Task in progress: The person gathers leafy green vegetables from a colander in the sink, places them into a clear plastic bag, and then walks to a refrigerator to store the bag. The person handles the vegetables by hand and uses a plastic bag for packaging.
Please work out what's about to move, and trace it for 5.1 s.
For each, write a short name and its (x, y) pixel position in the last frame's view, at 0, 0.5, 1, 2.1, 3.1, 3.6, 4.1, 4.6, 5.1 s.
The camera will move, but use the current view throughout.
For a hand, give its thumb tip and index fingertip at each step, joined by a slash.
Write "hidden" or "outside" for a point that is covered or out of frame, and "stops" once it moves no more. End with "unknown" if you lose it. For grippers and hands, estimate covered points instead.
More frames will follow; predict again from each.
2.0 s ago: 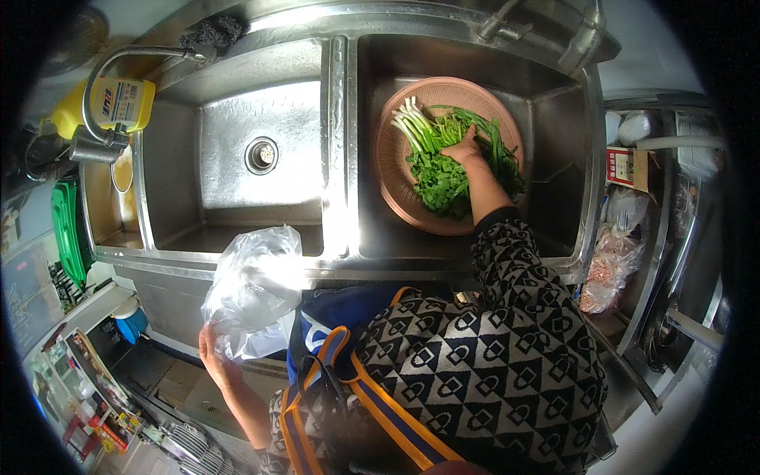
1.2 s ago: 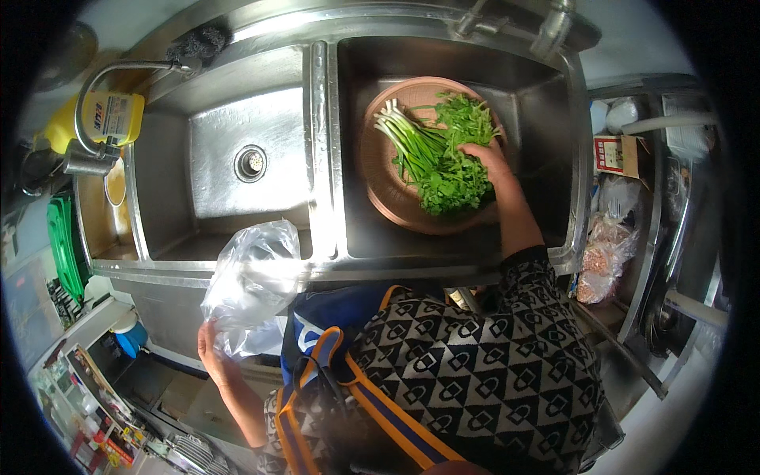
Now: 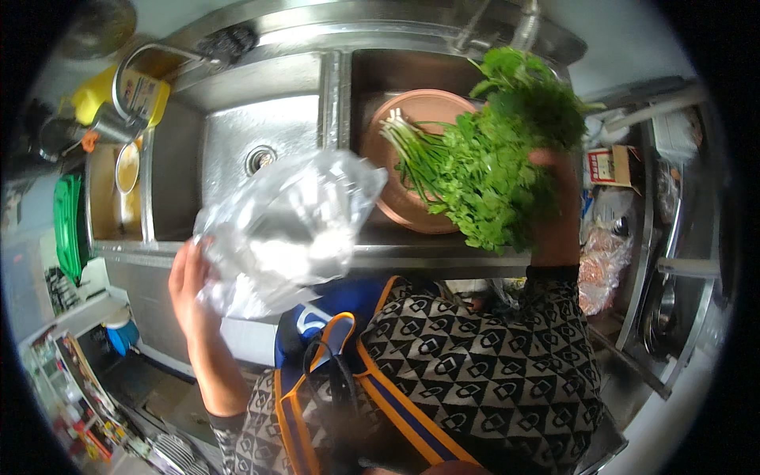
bunch of leafy cilantro: (508, 152) (462, 196) (550, 177) (403, 202) (375, 116) (340, 117) (341, 132) (362, 111) (357, 155)
clear plastic bag: (291, 226) (334, 199) (378, 203) (349, 158) (327, 84) (372, 91) (321, 99) (353, 94) (331, 151)
clear plastic bag: hidden hidden hidden (376, 257) (354, 256) (304, 214) (292, 244) (333, 279) (346, 289)
left hand: (196, 245)/(210, 239) (282, 169)/(295, 171) (307, 172)/(311, 176) (365, 213)/(359, 187) (312, 206)/(305, 188) (234, 133)/(238, 129) (243, 141)/(252, 161) (333, 216)/(322, 217) (336, 265)/(343, 272)
right hand: (516, 149)/(515, 103) (484, 188)/(472, 136) (485, 199)/(463, 149) (387, 182)/(378, 174) (412, 82)/(381, 76) (374, 98)/(375, 101) (372, 98)/(374, 93) (390, 57)/(365, 55) (332, 114)/(352, 98)

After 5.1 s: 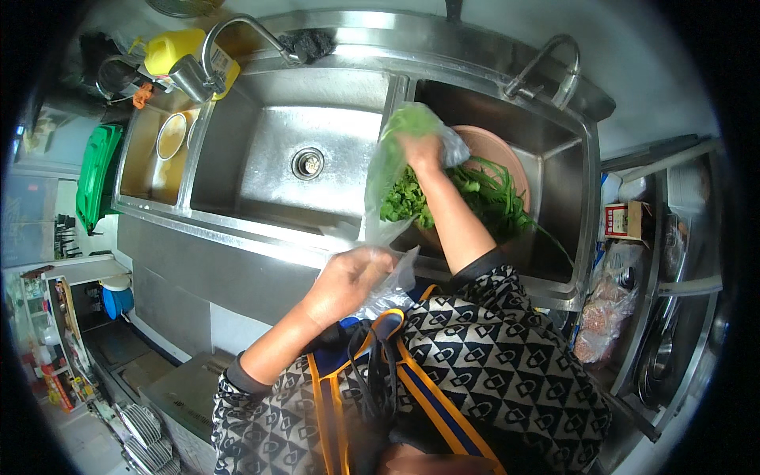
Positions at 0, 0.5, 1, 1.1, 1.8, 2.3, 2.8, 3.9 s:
bunch of leafy cilantro: (406, 172) (387, 186) (382, 196) (365, 204) (367, 204) (355, 208) stops
clear plastic bag: (401, 154) (381, 177) (361, 193) (362, 187) (365, 189) (355, 190) (355, 189) (353, 199)
clear plastic bag: (389, 279) (378, 279) (370, 276) (363, 274) (354, 282) (354, 285) (356, 288) (360, 292)
left hand: (386, 254)/(388, 264) (364, 243)/(374, 261) (335, 225)/(353, 243) (322, 226)/(340, 241) (314, 240)/(328, 250) (317, 242)/(332, 250) (323, 244)/(338, 256) (334, 251)/(349, 264)
right hand: (393, 130)/(411, 120) (370, 154)/(384, 153) (384, 163)/(370, 156) (397, 152)/(378, 145) (422, 224)/(423, 213) (389, 196)/(379, 189) (381, 160)/(387, 159) (351, 208)/(353, 212)

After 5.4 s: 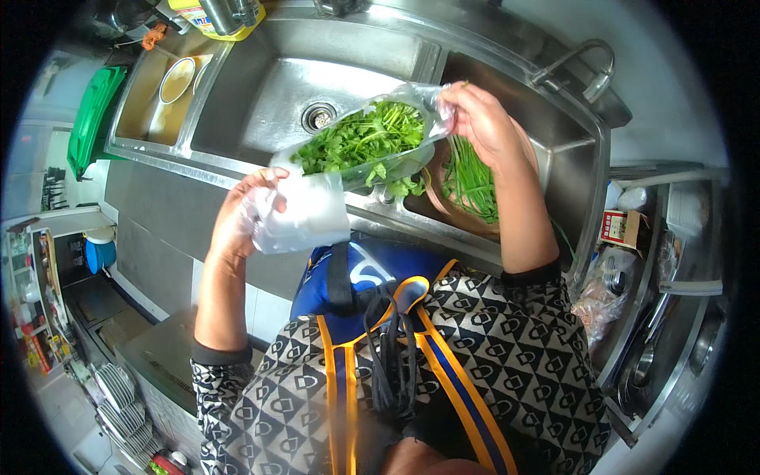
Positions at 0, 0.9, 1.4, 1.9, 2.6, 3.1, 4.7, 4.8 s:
bunch of leafy cilantro: (366, 142) (365, 163) (367, 163) (369, 160) (362, 161) (361, 167) (359, 162) (359, 161)
clear plastic bag: (370, 142) (371, 148) (368, 152) (371, 152) (362, 150) stops
clear plastic bag: (300, 214) (327, 257) (328, 256) (325, 246) (327, 239) (332, 247) stops
left hand: (276, 186)/(282, 174) (328, 214)/(341, 197) (325, 213)/(340, 191) (325, 208)/(339, 189) (314, 200)/(327, 181) (325, 207)/(338, 188) stops
right hand: (445, 96)/(439, 103) (379, 151)/(375, 161) (396, 159)/(403, 153) (406, 164)/(418, 170) (404, 172)/(409, 162) (391, 179)/(395, 175) (377, 131)/(373, 127) (371, 130)/(366, 129)

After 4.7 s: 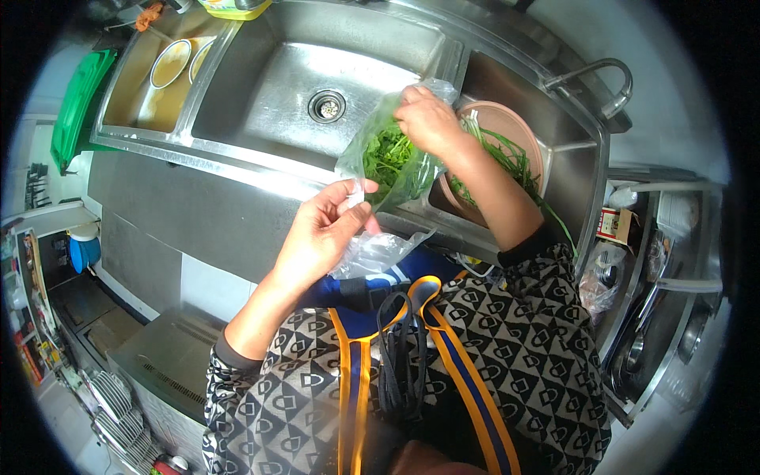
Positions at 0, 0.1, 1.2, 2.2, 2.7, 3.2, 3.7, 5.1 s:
bunch of leafy cilantro: (389, 157) (389, 156) (396, 153) (352, 103) (351, 124) (344, 130) (336, 129) (336, 129)
bunch of green garlic stalks: (503, 160) (503, 160) (503, 160) (502, 168) (496, 169) (495, 164) (572, 150) (589, 140)
clear plastic bag: (392, 148) (392, 148) (399, 147) (355, 98) (354, 120) (346, 127) (339, 127) (339, 127)
clear plastic bag: (378, 253) (378, 253) (376, 245) (311, 143) (318, 185) (306, 192) (303, 181) hidden
left hand: (366, 208)/(379, 190) (367, 208)/(380, 191) (360, 201)/(372, 184) (295, 88)/(300, 85) (314, 134)/(313, 137) (305, 143)/(298, 140) (319, 134)/(320, 129) (527, 122)/(519, 79)
right hand: (406, 125)/(400, 121) (399, 123)/(392, 122) (442, 96)/(467, 76) (468, 152)/(493, 128) (450, 145)/(466, 131) (471, 132)/(481, 127) (603, 131)/(606, 121) (550, 83)/(547, 40)

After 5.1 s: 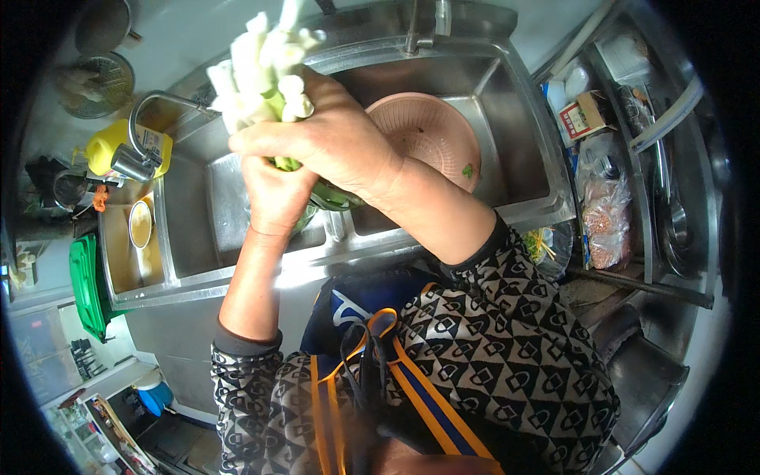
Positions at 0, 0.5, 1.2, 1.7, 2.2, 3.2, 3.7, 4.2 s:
bunch of green garlic stalks: (285, 148) (181, 284) (191, 342) (203, 367) (209, 377) (196, 418) (201, 445) (196, 434)
clear plastic bag: (281, 210) (281, 210) (281, 210) (281, 210) (281, 210) (281, 210) (287, 211) (299, 203)
clear plastic bag: hidden (106, 280) (129, 341) (145, 365) (156, 380) (155, 422) (170, 435) (166, 426)
left hand: (325, 138)/(295, 111) (78, 338)/(75, 321) (100, 392)/(95, 377) (120, 414)/(115, 407) (133, 423)/(121, 417) (148, 459)/(134, 452) outside/(148, 471) (151, 463)/(141, 458)
right hand: (235, 144)/(233, 98) (464, 163)/(468, 159) (410, 191)/(409, 190) (399, 193)/(400, 190) (385, 165)/(392, 162) (277, 185)/(275, 188) (276, 202)/(276, 202) (313, 170)/(314, 167)

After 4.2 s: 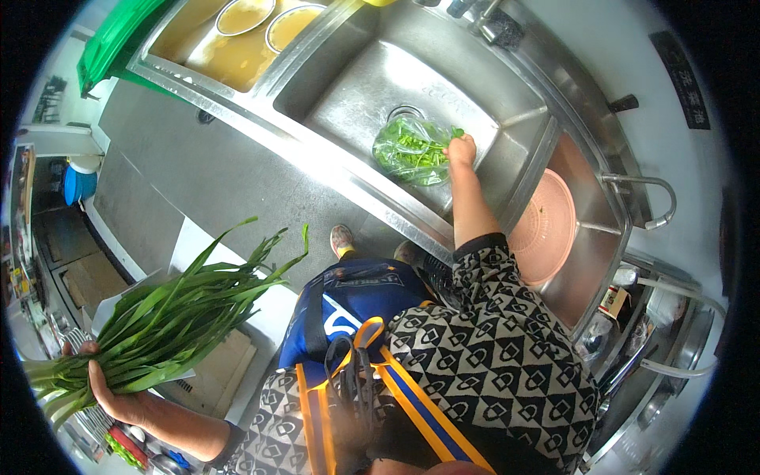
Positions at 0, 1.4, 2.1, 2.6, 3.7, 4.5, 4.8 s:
bunch of green garlic stalks: (166, 330) (170, 327) (179, 286) (293, 329) (451, 438) (415, 390) (412, 359)
clear plastic bag: (413, 150) (413, 149) (346, 211) stops
clear plastic bag: (128, 303) (135, 299) (170, 329) (213, 357) (402, 416) (348, 400) (340, 387)
left hand: (92, 363)/(71, 339) (99, 345)/(77, 321) (189, 284)/(153, 228) (306, 356)/(249, 276) (292, 398)/(401, 339) (371, 391)/(387, 365) (411, 368)/(419, 338)
right hand: (453, 143)/(453, 139) (418, 159)/(418, 156) (174, 310)/(155, 229) (265, 318)/(248, 261) outside/(550, 467) (516, 372)/(511, 342) (452, 360)/(442, 315)

